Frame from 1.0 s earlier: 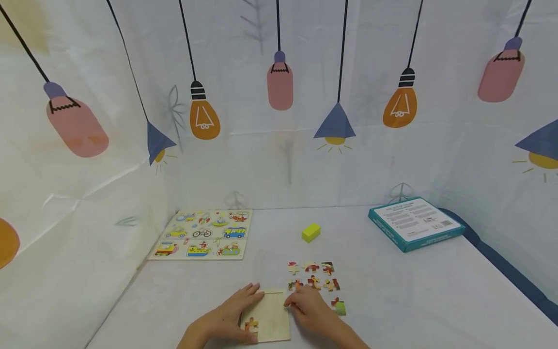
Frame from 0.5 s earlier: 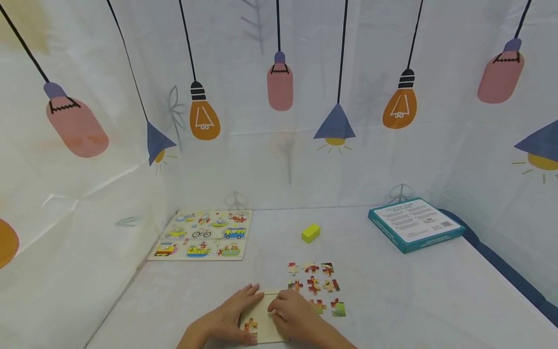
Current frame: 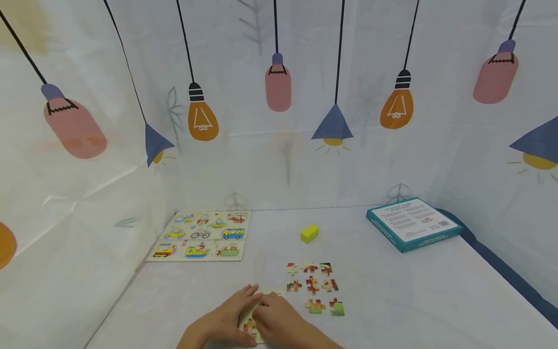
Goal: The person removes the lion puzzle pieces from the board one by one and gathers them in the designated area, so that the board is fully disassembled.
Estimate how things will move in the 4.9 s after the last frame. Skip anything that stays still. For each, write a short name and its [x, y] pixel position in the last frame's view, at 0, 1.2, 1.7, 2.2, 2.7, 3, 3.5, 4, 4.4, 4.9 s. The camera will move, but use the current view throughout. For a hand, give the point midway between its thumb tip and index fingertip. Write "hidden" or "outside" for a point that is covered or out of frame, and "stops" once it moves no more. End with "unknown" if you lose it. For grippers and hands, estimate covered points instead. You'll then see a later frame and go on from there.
lion jigsaw piece with orange and green print: [249, 329] [246, 330] [248, 327] [256, 325] [265, 316] [276, 311] [289, 303] [293, 304] [293, 308] hidden
right hand: [253, 325] [245, 340] [248, 336] [254, 330] [262, 318] [272, 311] [287, 303] [293, 305] [291, 310] unknown

